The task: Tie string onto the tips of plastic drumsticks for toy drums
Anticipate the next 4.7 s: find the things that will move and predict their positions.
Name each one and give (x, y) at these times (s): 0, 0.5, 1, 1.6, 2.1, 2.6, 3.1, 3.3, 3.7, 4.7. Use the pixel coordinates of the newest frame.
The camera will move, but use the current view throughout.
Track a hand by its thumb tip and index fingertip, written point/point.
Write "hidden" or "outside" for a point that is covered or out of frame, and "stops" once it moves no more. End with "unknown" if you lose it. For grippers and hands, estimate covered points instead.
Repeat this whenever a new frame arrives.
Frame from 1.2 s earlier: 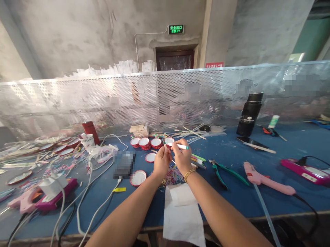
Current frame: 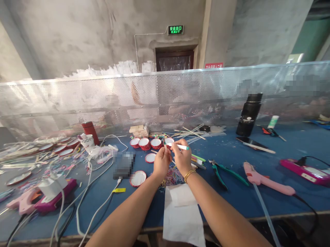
left hand: (170, 147)/(169, 155) (170, 147)/(169, 156) (171, 148)/(170, 155) (171, 147)/(172, 154) (173, 150)/(174, 155) (173, 152)/(175, 152) stops
right hand: (173, 143)/(175, 147) (173, 143)/(174, 147) (172, 143)/(174, 147) (168, 146)/(169, 143) stops

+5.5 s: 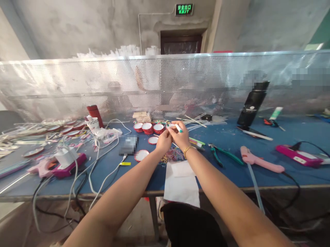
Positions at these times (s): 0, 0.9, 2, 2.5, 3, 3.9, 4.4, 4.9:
right hand: (170, 128)/(172, 125) (170, 128)/(172, 125) (178, 125)/(177, 126) (178, 128)/(177, 129) (178, 126)/(178, 128) stops

